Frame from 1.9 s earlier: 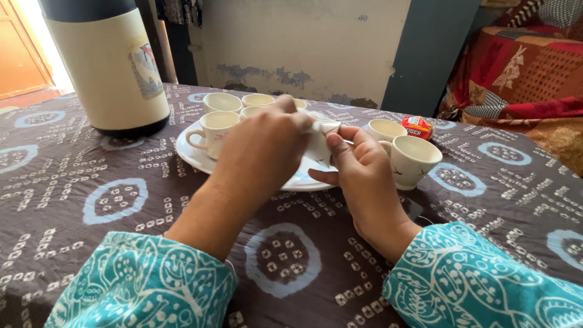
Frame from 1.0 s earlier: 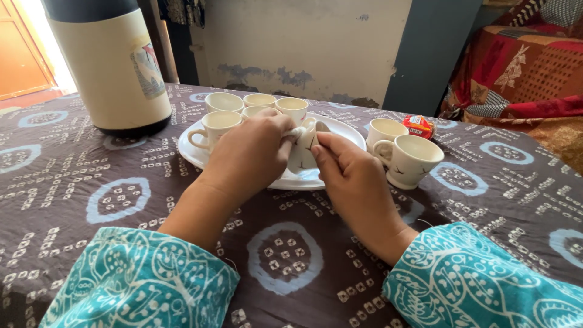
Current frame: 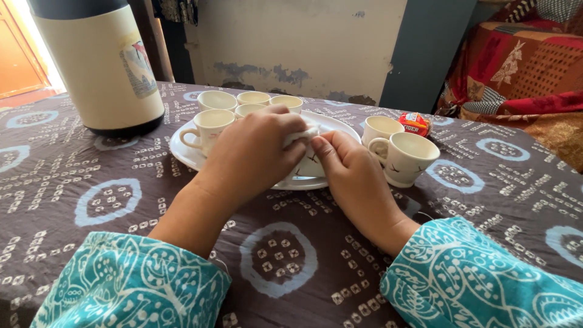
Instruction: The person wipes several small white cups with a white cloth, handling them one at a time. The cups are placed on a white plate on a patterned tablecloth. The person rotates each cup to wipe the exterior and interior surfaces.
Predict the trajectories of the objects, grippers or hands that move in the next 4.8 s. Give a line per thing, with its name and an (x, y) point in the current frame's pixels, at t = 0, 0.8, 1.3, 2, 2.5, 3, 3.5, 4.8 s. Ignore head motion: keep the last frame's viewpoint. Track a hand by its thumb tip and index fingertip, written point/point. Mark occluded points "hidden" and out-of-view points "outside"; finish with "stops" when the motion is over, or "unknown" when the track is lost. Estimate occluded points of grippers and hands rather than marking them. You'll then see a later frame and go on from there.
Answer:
small white cup with dark markings: (309, 156) (294, 149) (303, 150) (301, 144) (298, 149) (301, 149) (298, 148) (294, 147)
white cloth: (301, 135) (287, 122) (293, 150) (281, 152) (283, 151) (270, 167) (273, 167) (273, 157)
left hand: (304, 141)/(302, 135) (289, 122)/(292, 110) (303, 132)/(287, 126) (289, 130)/(286, 128) (294, 131)/(298, 118) (282, 142)/(280, 141) (290, 134)/(289, 130) (283, 121)/(286, 111)
right hand: (316, 140)/(313, 147) (310, 149)/(312, 138) (307, 144)/(307, 135) (311, 151)/(315, 143) (311, 149)/(313, 142) (316, 147)/(316, 142) (311, 152)/(312, 138) (313, 154)/(310, 143)

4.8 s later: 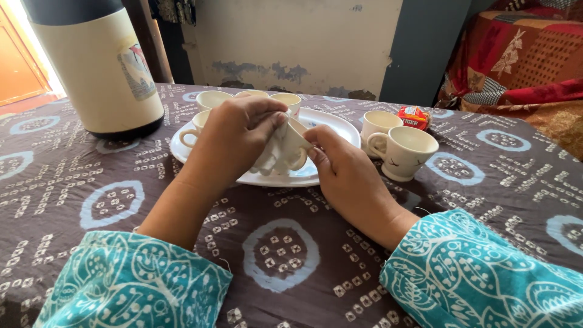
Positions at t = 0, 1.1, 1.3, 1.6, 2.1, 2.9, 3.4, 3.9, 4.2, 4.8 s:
small white cup with dark markings: (291, 143) (291, 144) (293, 121) (325, 119) (326, 111) (328, 104) (329, 102) (323, 107) (298, 85) (334, 99)
white cloth: (271, 153) (277, 139) (273, 127) (289, 124) (287, 143) (294, 135) (291, 135) (290, 133) (272, 108) (299, 127)
left hand: (279, 116)/(283, 106) (276, 130)/(279, 117) (277, 115)/(274, 96) (298, 103)/(305, 90) (304, 104)/(313, 111) (300, 119)/(308, 104) (301, 123)/(309, 100) (302, 112)/(308, 98) (275, 86)/(279, 74) (306, 99)/(317, 102)
right hand: (310, 149)/(308, 138) (299, 157)/(293, 148) (323, 118)/(330, 99) (357, 105)/(315, 117) (357, 105)/(338, 113) (331, 119)/(348, 103) (341, 116)/(347, 107) (322, 125)/(338, 104) (356, 102)/(336, 99) (328, 119)/(344, 93)

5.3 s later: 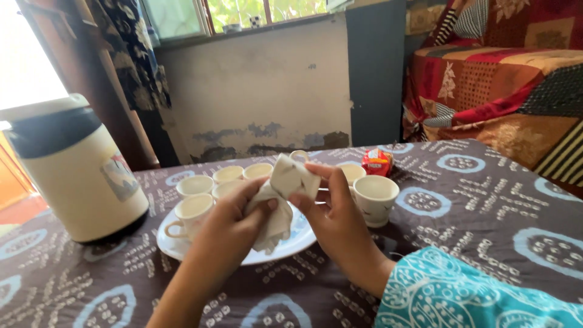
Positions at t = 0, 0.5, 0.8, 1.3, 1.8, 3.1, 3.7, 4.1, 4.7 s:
small white cup with dark markings: (295, 180) (296, 180) (288, 186) (297, 187) (297, 188) (296, 185) (297, 184) (293, 181) (283, 183)
white cloth: (272, 217) (272, 215) (267, 219) (279, 221) (279, 231) (271, 223) (273, 218) (274, 222) (257, 214)
left hand: (273, 201)/(279, 183) (273, 202)/(276, 179) (266, 196)/(275, 194) (275, 207)/(279, 176) (281, 212)/(289, 194) (273, 202)/(280, 193) (271, 201)/(278, 179) (275, 199)/(284, 189) (255, 186)/(267, 191)
right hand: (294, 198)/(307, 171) (305, 186)/(304, 176) (290, 206)/(297, 176) (310, 181)/(296, 170) (314, 179)/(298, 175) (298, 195)/(311, 172) (322, 171)/(294, 203) (314, 177)/(301, 163) (291, 198)/(294, 169)

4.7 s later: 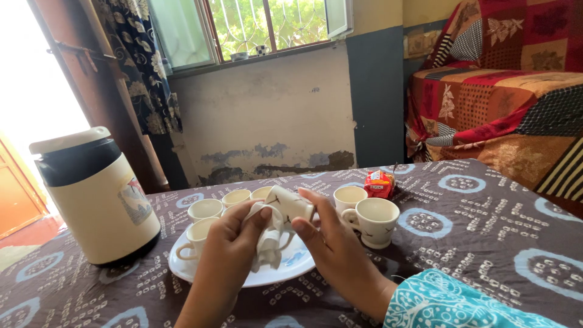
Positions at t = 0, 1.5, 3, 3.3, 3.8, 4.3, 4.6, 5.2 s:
small white cup with dark markings: (291, 208) (298, 208) (303, 208) (294, 209) (306, 219) (312, 216) (316, 209) (302, 201)
white cloth: (266, 237) (267, 237) (285, 249) (261, 237) (281, 257) (289, 260) (270, 254) (267, 237)
left hand: (265, 211)/(275, 214) (265, 212)/(279, 217) (287, 228)/(295, 222) (257, 207)/(271, 210) (286, 237)/(294, 224) (295, 237)/(307, 225) (282, 233)/(292, 222) (268, 219)/(273, 196)
right hand: (298, 222)/(301, 194) (308, 214)/(302, 204) (323, 199)/(306, 217) (303, 217)/(296, 207) (328, 200)/(311, 235) (337, 197)/(323, 233) (344, 194)/(328, 224) (308, 211)/(309, 198)

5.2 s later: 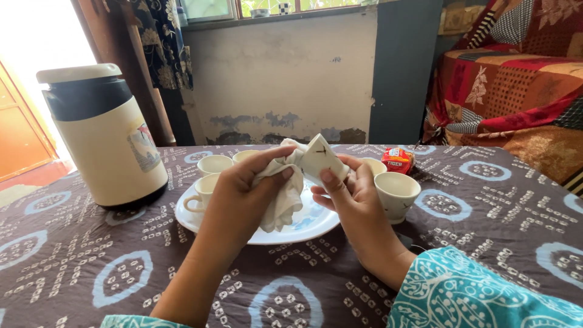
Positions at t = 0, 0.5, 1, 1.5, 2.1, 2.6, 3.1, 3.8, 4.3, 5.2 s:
small white cup with dark markings: (322, 161) (320, 158) (315, 162) (317, 157) (316, 163) (318, 166) (295, 177) (305, 185) (304, 177) (305, 179)
white cloth: (283, 193) (287, 192) (281, 199) (271, 188) (252, 187) (285, 201) (257, 192) (277, 194) (268, 186) (276, 190)
left hand: (286, 174)/(293, 152) (282, 175)/(290, 149) (278, 179)/(283, 164) (267, 166)/(278, 160) (251, 176)/(260, 159) (285, 170)/(293, 177) (265, 171)/(265, 162) (282, 181)/(289, 157) (273, 167)/(271, 154) (275, 177)/(280, 159)
right hand: (329, 171)/(329, 161) (337, 165)/(324, 166) (331, 167)/(321, 168) (341, 158)/(318, 170) (349, 155)/(315, 181) (349, 157)/(312, 180) (300, 193)/(309, 153) (304, 193)/(313, 194) (308, 185)/(309, 189) (303, 197)/(310, 193)

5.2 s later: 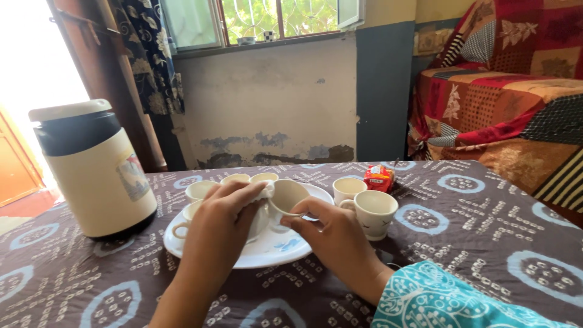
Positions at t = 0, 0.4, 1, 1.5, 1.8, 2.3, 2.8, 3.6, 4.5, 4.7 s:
small white cup with dark markings: (287, 203) (270, 202) (256, 198) (262, 210) (262, 210) (270, 198) (264, 202) (267, 195) (264, 189) (265, 189)
white cloth: (260, 215) (240, 211) (227, 221) (235, 230) (237, 232) (246, 203) (238, 221) (243, 207) (243, 214) (245, 207)
left hand: (258, 203)/(263, 185) (240, 196)/(240, 181) (223, 192)/(231, 189) (236, 211)/(241, 185) (237, 210)/(240, 185) (239, 189)/(246, 183) (233, 204)/(238, 184) (236, 186)/(244, 198) (234, 197)/(229, 181) (232, 197)/(225, 193)
right hand: (286, 221)/(293, 216) (276, 207)/(278, 209) (263, 203)/(263, 213) (256, 226)/(267, 219) (259, 221)/(269, 215) (283, 194)/(276, 206) (260, 226)/(268, 216) (277, 196)/(269, 206) (266, 212)/(275, 200) (264, 204)/(272, 197)

